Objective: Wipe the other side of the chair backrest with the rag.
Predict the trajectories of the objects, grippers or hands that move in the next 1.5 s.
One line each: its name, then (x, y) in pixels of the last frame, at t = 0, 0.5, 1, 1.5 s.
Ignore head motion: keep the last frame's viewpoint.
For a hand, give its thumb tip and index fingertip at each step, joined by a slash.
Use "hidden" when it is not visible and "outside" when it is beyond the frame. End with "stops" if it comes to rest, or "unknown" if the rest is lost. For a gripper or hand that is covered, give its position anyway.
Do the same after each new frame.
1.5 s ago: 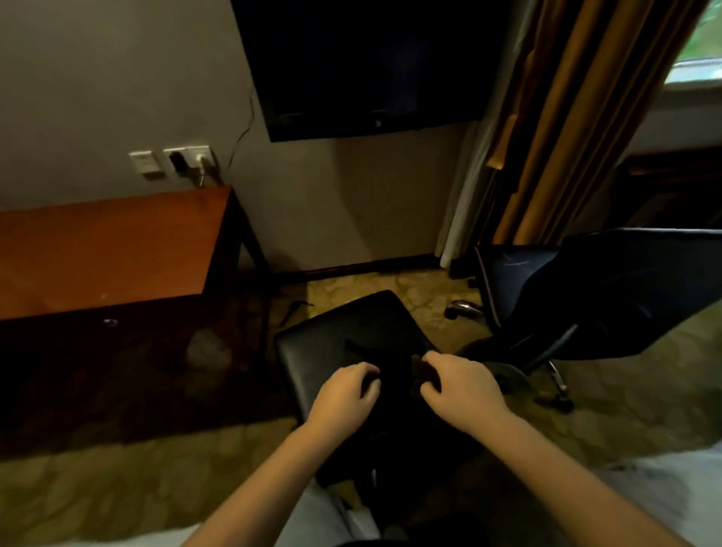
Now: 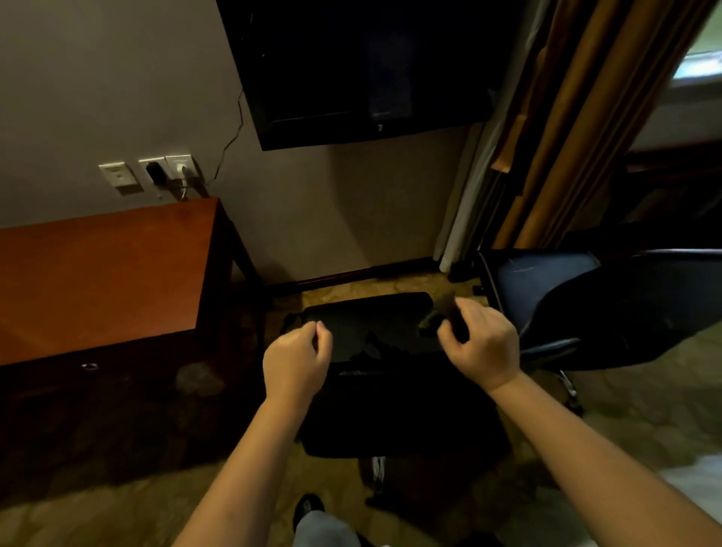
black office chair: (389, 383) (380, 298) (384, 253) (382, 270)
dark grey rag: (444, 318) (424, 253) (430, 218) (413, 150)
left hand: (319, 321)/(320, 352) (316, 262)/(320, 286) (342, 232)/(342, 244) (383, 162)/(370, 143)
right hand: (449, 315)/(456, 301) (426, 253)/(434, 244) (431, 218)/(438, 215) (411, 146)/(415, 123)

